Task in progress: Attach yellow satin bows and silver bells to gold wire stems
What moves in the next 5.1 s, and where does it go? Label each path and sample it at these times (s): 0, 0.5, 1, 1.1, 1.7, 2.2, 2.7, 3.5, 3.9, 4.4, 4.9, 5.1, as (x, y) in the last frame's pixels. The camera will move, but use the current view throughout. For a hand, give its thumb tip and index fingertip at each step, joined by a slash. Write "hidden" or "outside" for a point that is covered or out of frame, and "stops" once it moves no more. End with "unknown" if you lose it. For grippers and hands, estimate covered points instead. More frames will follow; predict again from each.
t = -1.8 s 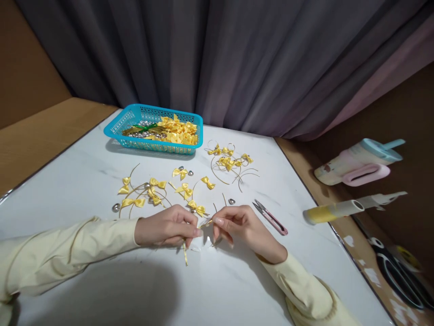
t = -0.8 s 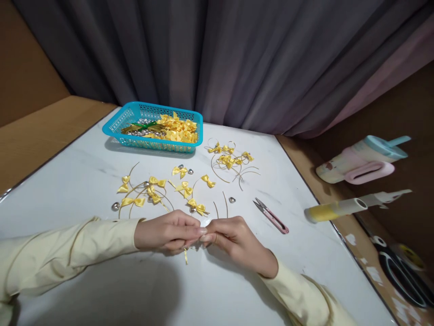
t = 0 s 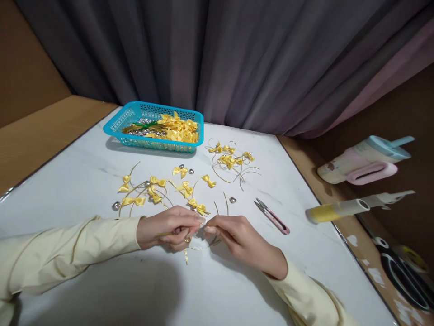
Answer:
gold wire stem: (205, 224) (219, 221) (218, 223) (218, 223) (214, 233) (231, 157) (227, 164) (225, 143) (212, 148) (220, 145) (222, 138) (221, 147)
bundle of gold wires: (190, 233) (187, 230) (129, 173) (129, 184) (107, 200) hidden hidden hidden hidden hidden hidden hidden
left hand: (205, 219)/(188, 233) (203, 220)/(184, 233) (139, 178)/(129, 184) (138, 181)/(129, 187) (201, 240)/(213, 220) (233, 147)/(224, 159) (227, 113)/(224, 114) (221, 113)/(214, 135) (202, 122)/(197, 138) (201, 123)/(192, 134) (209, 138)/(200, 146) (206, 138)/(199, 148)
right hand: (209, 228)/(207, 240) (221, 214)/(225, 227) (254, 205)/(253, 213) (247, 211)/(236, 214) (219, 228)/(225, 231) (236, 155)/(238, 145) (242, 163)/(234, 139) (257, 114)/(246, 114) (229, 128)/(223, 129) (245, 131)/(241, 144) (226, 128)/(215, 122) (235, 124)/(231, 130)

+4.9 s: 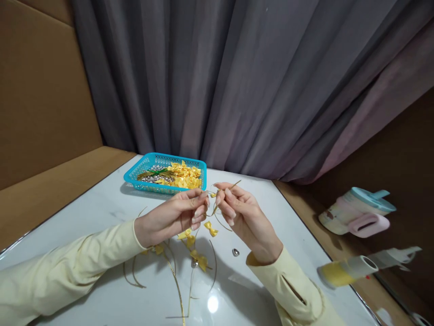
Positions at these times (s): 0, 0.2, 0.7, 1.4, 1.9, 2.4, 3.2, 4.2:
gold wire stem: (222, 196) (222, 203) (223, 205) (227, 195) (220, 216) (216, 243) (214, 250) (212, 247)
left hand: (212, 197)/(206, 203) (211, 198)/(205, 204) (206, 195)/(205, 201) (208, 194)/(204, 201) (210, 199)/(204, 211) (215, 236)/(215, 232) (215, 253)/(209, 266) (205, 243)/(204, 256)
right hand: (225, 194)/(217, 188) (231, 191)/(228, 194) (245, 201)/(244, 211) (225, 195)/(216, 199) (233, 199)/(226, 208) (221, 244)/(228, 250) (218, 257)/(215, 260) (213, 249)/(207, 253)

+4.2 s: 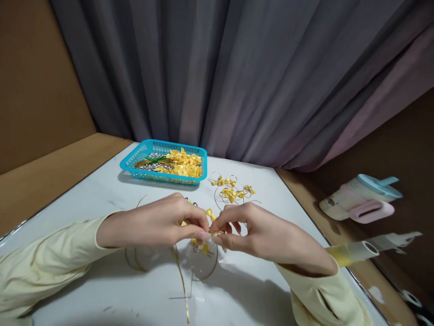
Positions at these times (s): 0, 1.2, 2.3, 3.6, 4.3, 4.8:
gold wire stem: (213, 235) (208, 280) (219, 253) (211, 260) (212, 254) (212, 254)
yellow satin bow: (201, 245) (200, 248) (206, 259) (206, 245) stops
silver bell: hidden hidden (200, 264) (207, 254) (209, 238) (209, 236)
left hand: (206, 233)/(205, 245) (204, 236)/(187, 245) (204, 257)/(197, 264) (209, 245)/(207, 243) (206, 244)/(206, 245) (207, 246)/(209, 247)
right hand: (214, 240)/(208, 242) (219, 277)/(213, 286) (217, 248)/(212, 253) (213, 251)/(209, 262) (220, 248)/(213, 257) (219, 245)/(212, 256)

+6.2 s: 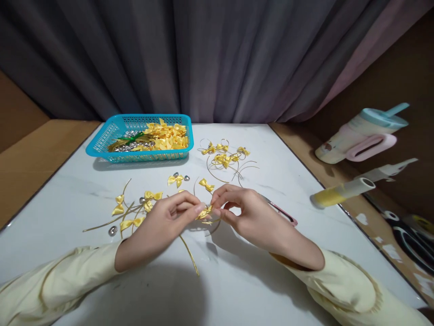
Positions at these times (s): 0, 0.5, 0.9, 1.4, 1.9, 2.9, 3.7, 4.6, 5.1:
gold wire stem: (205, 227) (208, 224) (210, 228) (209, 216) (202, 217) (193, 213) (204, 221) stops
yellow satin bow: (205, 212) (205, 209) (209, 215) (209, 228) (195, 199) (193, 189) (199, 196) (198, 208) (200, 205)
silver bell: (206, 218) (206, 206) (213, 225) hidden hidden hidden hidden (200, 204) (202, 202)
left hand: (206, 207)/(204, 213) (208, 210)/(205, 211) (210, 214)/(205, 215) (209, 230)/(206, 231) (196, 196)/(191, 196) (184, 188)/(182, 185) (190, 194)/(190, 193) (198, 206)/(192, 201) (199, 202)/(194, 198)
right hand: (218, 211)/(211, 219) (217, 211)/(213, 219) (217, 221)/(205, 214) (214, 207)/(209, 222) (207, 241)/(185, 235) (210, 203)/(209, 218) (208, 206)/(202, 218) (206, 206)/(205, 218) (209, 202)/(208, 213)

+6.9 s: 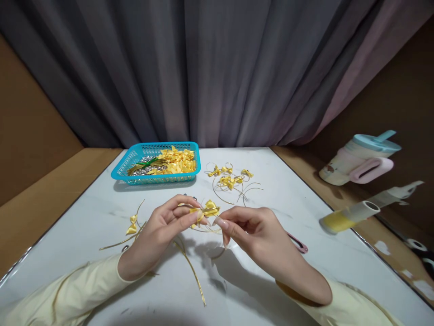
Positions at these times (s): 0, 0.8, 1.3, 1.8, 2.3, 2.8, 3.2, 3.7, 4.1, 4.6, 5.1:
gold wire stem: (205, 231) (205, 231) (206, 230) (207, 231) (213, 232) (216, 233) (214, 235) (213, 236) (212, 251) (217, 250) (233, 234)
yellow satin bow: (205, 211) (206, 214) (206, 214) (207, 215) (209, 221) (209, 225) (208, 224) (209, 223) (205, 233) (215, 239) (214, 239)
left hand: (200, 211)/(199, 207) (200, 213)/(201, 210) (201, 213)/(201, 210) (202, 215)/(202, 212) (204, 219)/(204, 217) (205, 222)/(206, 221) (205, 222)/(205, 221) (207, 222)/(209, 223) (209, 231)/(212, 233) (212, 236)/(211, 233) (212, 237)/(205, 234)
right hand: (217, 219)/(217, 236) (217, 220)/(214, 233) (216, 221)/(213, 235) (217, 220)/(212, 235) (219, 224)/(217, 239) (226, 228)/(218, 243) (220, 228)/(215, 241) (220, 225)/(221, 236) (218, 236)/(213, 230) (229, 231)/(229, 217) (252, 227)/(270, 226)

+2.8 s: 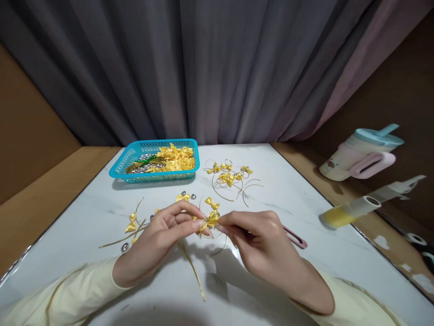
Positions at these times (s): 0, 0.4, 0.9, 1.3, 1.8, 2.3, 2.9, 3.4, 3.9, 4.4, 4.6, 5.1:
gold wire stem: (214, 230) (213, 232) (212, 233) (210, 248) (216, 247) (231, 231) (239, 220) (228, 234) (220, 227) (216, 245) stops
yellow satin bow: (207, 223) (207, 221) (207, 221) (204, 231) (214, 236) (213, 236) (210, 229) (213, 236) (212, 231) (211, 235) stops
left hand: (203, 220)/(204, 218) (203, 219)/(203, 219) (206, 219)/(207, 220) (208, 228)/(211, 231) (210, 234)/(210, 230) (211, 235)/(204, 231) (208, 228)/(201, 226) (210, 236)/(205, 232) (209, 229)/(204, 228) (211, 233)/(207, 231) (207, 222)/(206, 228) (215, 237)/(211, 241)
right hand: (225, 225)/(217, 240) (218, 225)/(214, 238) (219, 222)/(220, 234) (217, 233)/(211, 227) (228, 228)/(227, 214) (251, 224)/(269, 223) (264, 203)/(291, 194) (229, 192)/(234, 183) (223, 198)/(218, 213) (210, 240)/(220, 245) (212, 238)/(221, 242) (215, 241)/(221, 245)

